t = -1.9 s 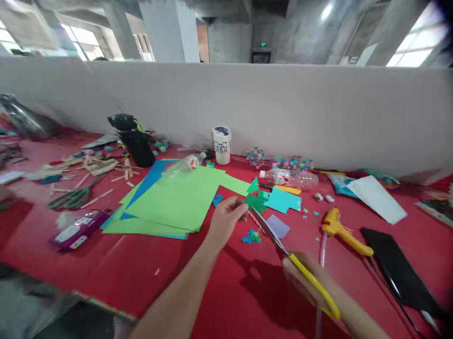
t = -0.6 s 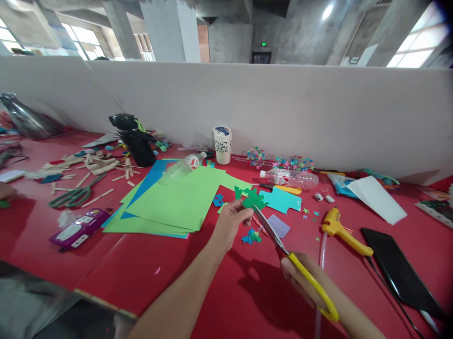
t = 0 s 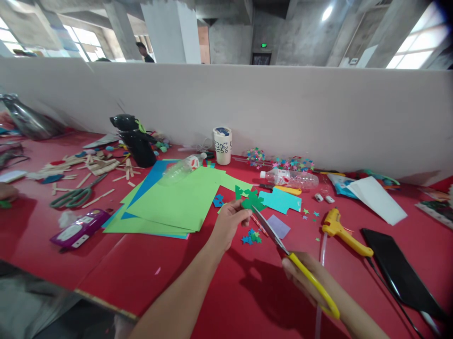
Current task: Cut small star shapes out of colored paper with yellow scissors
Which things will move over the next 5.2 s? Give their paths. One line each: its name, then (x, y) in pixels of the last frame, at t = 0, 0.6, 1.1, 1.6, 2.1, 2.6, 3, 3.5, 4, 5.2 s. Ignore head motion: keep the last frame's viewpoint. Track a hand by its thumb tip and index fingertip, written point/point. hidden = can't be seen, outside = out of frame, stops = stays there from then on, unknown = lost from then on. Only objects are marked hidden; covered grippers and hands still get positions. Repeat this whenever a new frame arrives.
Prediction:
dark green paper piece: (252, 201) (254, 199) (254, 201) (254, 201) (256, 198) (258, 200) (260, 199) (261, 206) (258, 212) (258, 212)

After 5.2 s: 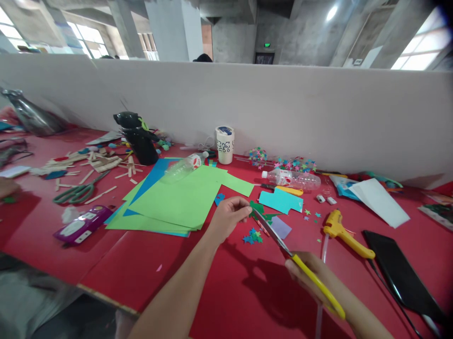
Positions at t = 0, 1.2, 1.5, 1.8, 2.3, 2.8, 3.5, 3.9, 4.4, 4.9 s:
dark green paper piece: (260, 212) (265, 207) (266, 206) (264, 203) (265, 204) (264, 202) (264, 203) (264, 205) (266, 203) (267, 210)
right hand: (280, 261)/(298, 277) (290, 259)/(293, 278) (288, 259)/(293, 277) (283, 256)/(288, 278) (282, 254)/(289, 277) (277, 257)/(288, 278) (280, 254)/(288, 277) (280, 257)/(286, 277) stops

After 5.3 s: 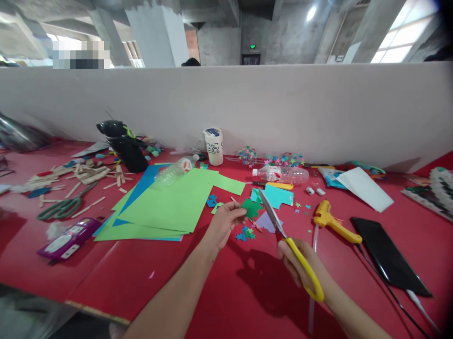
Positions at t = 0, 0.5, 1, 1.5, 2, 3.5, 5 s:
yellow-handled scissors: (289, 242) (295, 234) (283, 244) (295, 235) (300, 238) (289, 252) (286, 250)
dark green paper piece: (251, 207) (272, 236) (272, 242) (277, 238) (281, 236) stops
left hand: (248, 213)/(245, 213) (267, 240)/(265, 235) (274, 255)/(275, 254) (275, 245)/(272, 245) (278, 242)/(276, 242) (250, 211)/(248, 215) (249, 211)/(248, 216)
right hand: (277, 240)/(280, 259) (278, 238)/(291, 250) (278, 252)/(280, 252) (278, 238)/(285, 250) (280, 239)/(286, 248) (276, 258)/(291, 267) (275, 255)/(289, 264)

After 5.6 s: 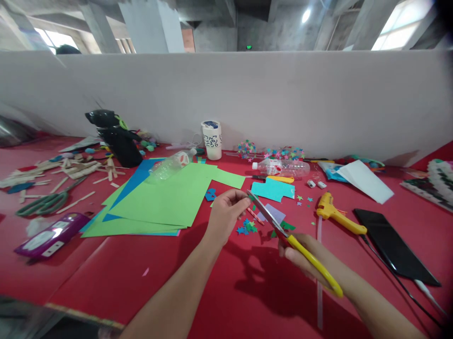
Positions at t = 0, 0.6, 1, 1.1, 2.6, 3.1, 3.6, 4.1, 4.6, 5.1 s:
yellow-handled scissors: (292, 240) (294, 241) (292, 241) (290, 240) (296, 225) (296, 223) (301, 219) (300, 226) (286, 239) (288, 239)
dark green paper piece: (285, 227) (285, 227) (285, 227) (285, 227) (279, 230) (280, 230) (277, 219) (257, 197) (243, 187) (246, 190)
left hand: (250, 200)/(249, 202) (253, 204)/(250, 208) (253, 203)/(250, 207) (253, 203)/(251, 204) (252, 224)/(254, 228) (271, 228)/(265, 225) (269, 220)/(266, 221) (255, 201)/(251, 206) (241, 193)/(239, 198) (246, 195)/(244, 201)
right hand: (282, 249)/(287, 257) (286, 250)/(289, 260) (281, 244)/(290, 260) (279, 246)/(288, 262) (283, 222)/(291, 241) (281, 225)/(293, 238) (284, 224)/(299, 235) (286, 231)/(292, 243) (275, 250)/(284, 256) (274, 247)/(288, 255)

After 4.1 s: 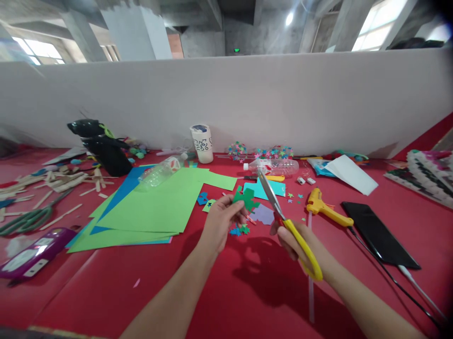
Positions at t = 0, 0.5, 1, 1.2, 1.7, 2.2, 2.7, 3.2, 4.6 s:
yellow-handled scissors: (288, 224) (277, 238) (278, 238) stops
dark green paper piece: (245, 199) (230, 189) (233, 192) (235, 194) (235, 194) (235, 194) (234, 194) (235, 194) (241, 198)
left hand: (243, 203)/(241, 208) (229, 195)/(228, 200) (234, 197)/(233, 203) (238, 198)/(236, 205) (237, 199)/(236, 206) (236, 199)/(236, 206) (236, 199)/(236, 205) (234, 197)/(233, 203) (243, 205)/(241, 202)
right hand: (275, 229)/(282, 241) (265, 249)/(275, 254) (265, 247)/(279, 253) (265, 248)/(283, 254) (264, 243)/(279, 256) (264, 241)/(278, 257) (264, 241)/(279, 257) (266, 243)/(275, 257) (272, 246)/(277, 258)

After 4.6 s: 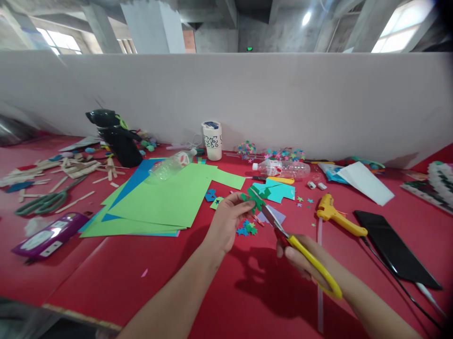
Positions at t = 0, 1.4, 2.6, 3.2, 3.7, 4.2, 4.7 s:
dark green paper piece: (255, 197) (254, 196) (254, 197) (252, 199) (242, 191) stops
left hand: (255, 204)/(253, 201) (256, 205)/(253, 200) (255, 204)/(252, 202) (246, 195)/(245, 197) stops
right hand: (284, 249)/(286, 261) (282, 248)/(280, 261) (279, 242)/(284, 263) (273, 245)/(285, 260) (273, 248)/(281, 262) (275, 253)/(280, 264) (274, 247)/(291, 262)

